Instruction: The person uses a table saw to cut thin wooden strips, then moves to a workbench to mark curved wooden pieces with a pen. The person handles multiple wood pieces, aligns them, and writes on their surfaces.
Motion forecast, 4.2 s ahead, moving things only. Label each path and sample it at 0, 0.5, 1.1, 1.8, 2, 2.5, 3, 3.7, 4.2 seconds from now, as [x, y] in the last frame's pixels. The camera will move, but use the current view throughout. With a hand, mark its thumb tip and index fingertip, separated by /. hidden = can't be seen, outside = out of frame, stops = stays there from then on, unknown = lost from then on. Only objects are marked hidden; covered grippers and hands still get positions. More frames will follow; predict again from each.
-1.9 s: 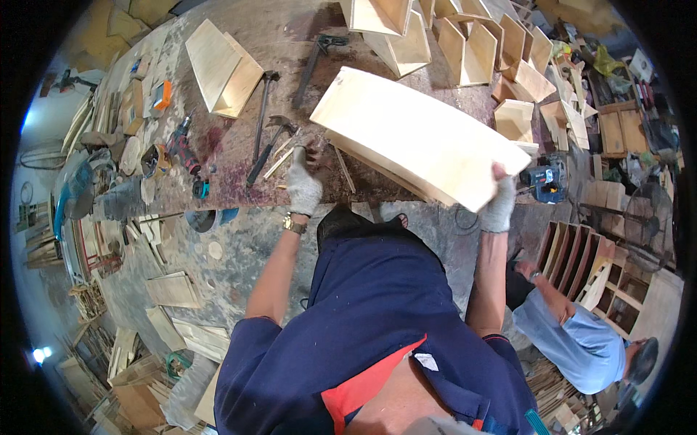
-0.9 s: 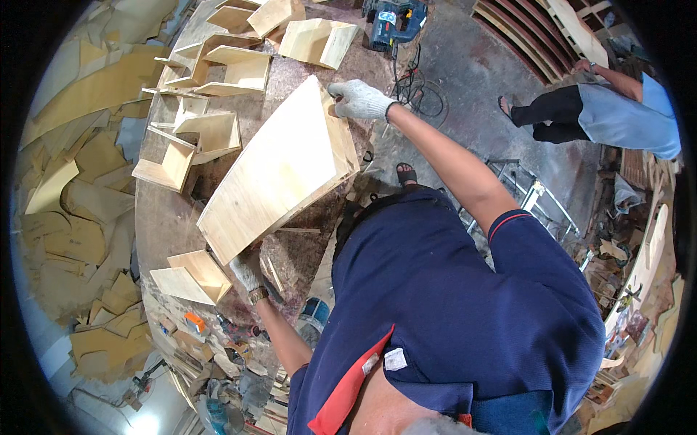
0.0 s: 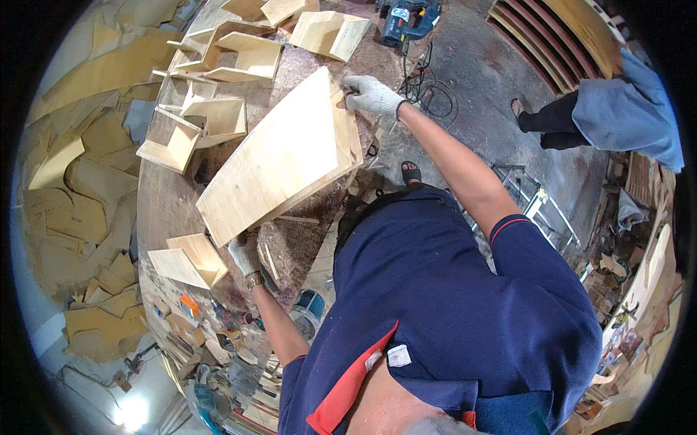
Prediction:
long curved plywood assembly: [280, 158] [282, 158] [311, 144] [323, 139] [325, 140] [309, 151] [287, 152] stops
left hand: [252, 230]/[248, 227] [255, 231]/[250, 226] [270, 220]/[264, 217] [262, 205]/[259, 200] [262, 205]/[261, 201] [267, 214]/[248, 213] [340, 186]/[326, 179] [337, 175]/[329, 172] [348, 179]/[336, 181]
right hand: [339, 106]/[341, 88] [345, 101]/[349, 89] [374, 86]/[373, 84] [388, 95]/[388, 94] [390, 100]/[390, 100] [387, 99]/[381, 98] outside [607, 22]/[610, 29] unknown

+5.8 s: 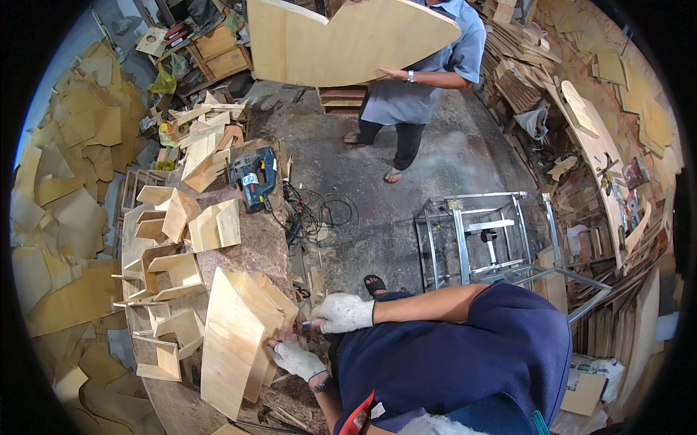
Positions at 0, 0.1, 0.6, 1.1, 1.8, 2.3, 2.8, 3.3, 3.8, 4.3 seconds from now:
blue pen: [309, 323] [308, 318] [303, 292] [274, 265] [269, 266] [268, 274] [270, 278] [278, 287] [287, 293] [301, 300]
left hand: [276, 340]/[270, 333] [276, 342]/[267, 336] [298, 327]/[275, 321] [289, 324]/[276, 318] [290, 323]/[285, 328] [286, 326]/[259, 313] [286, 327]/[259, 313] [285, 326]/[263, 315] [292, 325]/[277, 320] [289, 322]/[276, 319]
right hand: [319, 326]/[317, 322] [318, 317]/[317, 312] [302, 286]/[297, 281] [266, 267]/[262, 265] [263, 271]/[260, 265] [264, 278]/[263, 273] [267, 284]/[267, 277] [276, 294]/[275, 286] [282, 299]/[284, 294] [295, 305]/[293, 300]

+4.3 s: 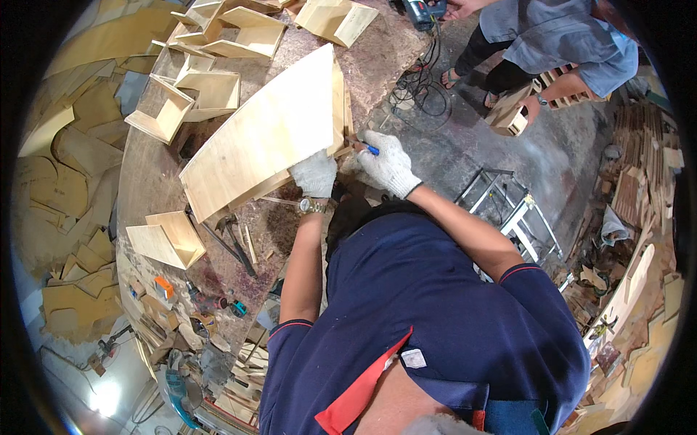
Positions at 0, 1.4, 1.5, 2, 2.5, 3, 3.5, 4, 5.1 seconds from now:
blue pen: [368, 148] [365, 100] [360, 104] [357, 149] [365, 159] [365, 157] [367, 156] [368, 155] [372, 151]
left hand: [328, 156]/[318, 144] [330, 158]/[319, 152] [327, 160]/[316, 150] [323, 152]/[311, 126] stops
right hand: [359, 147]/[359, 141] [354, 100]/[357, 91] [351, 108]/[357, 103] [352, 152]/[352, 144] [358, 161]/[358, 158] [359, 160]/[358, 155] [360, 159]/[360, 156] [359, 157]/[359, 152] [365, 155]/[362, 149]

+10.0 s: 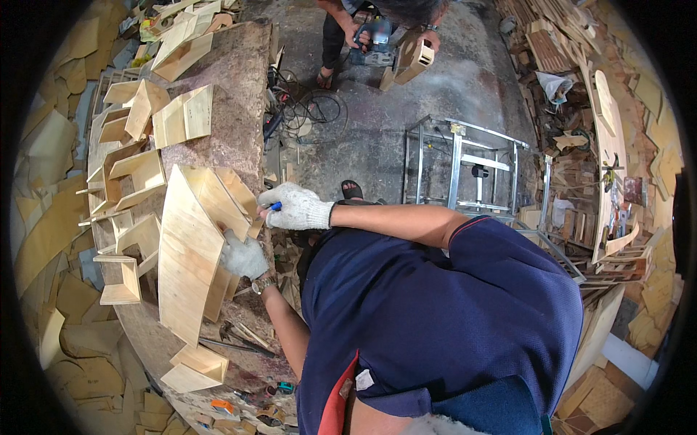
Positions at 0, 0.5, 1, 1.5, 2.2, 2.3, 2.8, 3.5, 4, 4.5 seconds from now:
long curved plywood assembly: [196, 247] [196, 247] [198, 245] [194, 250] [205, 246] [205, 242] [208, 237] [198, 225] [194, 219] [206, 214]
blue pen: [272, 207] [271, 209] [283, 187] [280, 188] [250, 173] [256, 186] [270, 191] hidden hidden hidden
left hand: [242, 232]/[227, 227] [243, 233]/[224, 225] [252, 231]/[232, 224] [251, 244]/[240, 249] [236, 264]/[237, 249] [235, 261]/[238, 246] [232, 252]/[238, 243] [214, 250]/[223, 248] [222, 242]/[222, 233] [168, 322]/[170, 319]
right hand: [268, 216]/[265, 210] [267, 218]/[265, 212] [269, 183]/[276, 193] [264, 188]/[264, 192] [245, 182]/[230, 171] [250, 190]/[240, 185] [266, 199]/[262, 188] [249, 199]/[251, 201] [242, 198]/[246, 200] [247, 199]/[254, 202]

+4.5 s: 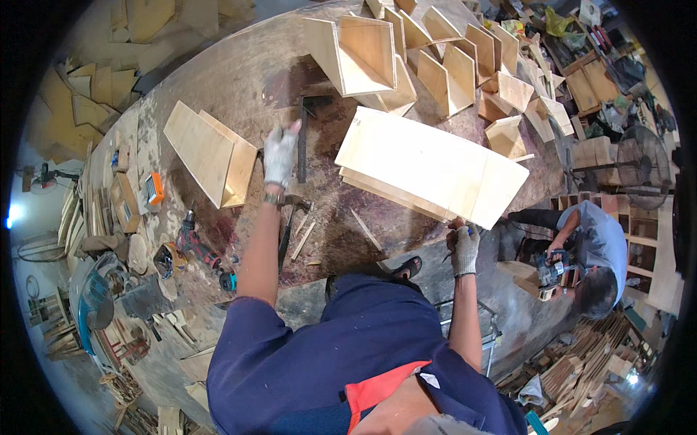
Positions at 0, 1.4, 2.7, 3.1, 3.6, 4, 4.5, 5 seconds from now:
long curved plywood assembly: [428, 169] [416, 154] [433, 172] stops
short tapered plywood assembly: [353, 54] [333, 251] [357, 220] [365, 238] [362, 222] [362, 224] [340, 226] [353, 232]
left hand: [296, 124]/[292, 122] [294, 282]/[283, 259] [352, 240]/[343, 233] [287, 236]/[281, 235] [284, 286]/[283, 287] [220, 314]/[224, 313] [351, 244]/[333, 245] [343, 247]/[317, 243]
right hand: [459, 219]/[454, 224] [451, 210]/[447, 214] [404, 225]/[406, 218] [409, 228]/[413, 220] [421, 242]/[416, 237] [415, 243]/[412, 236] [441, 230]/[442, 232] [498, 188]/[506, 173]

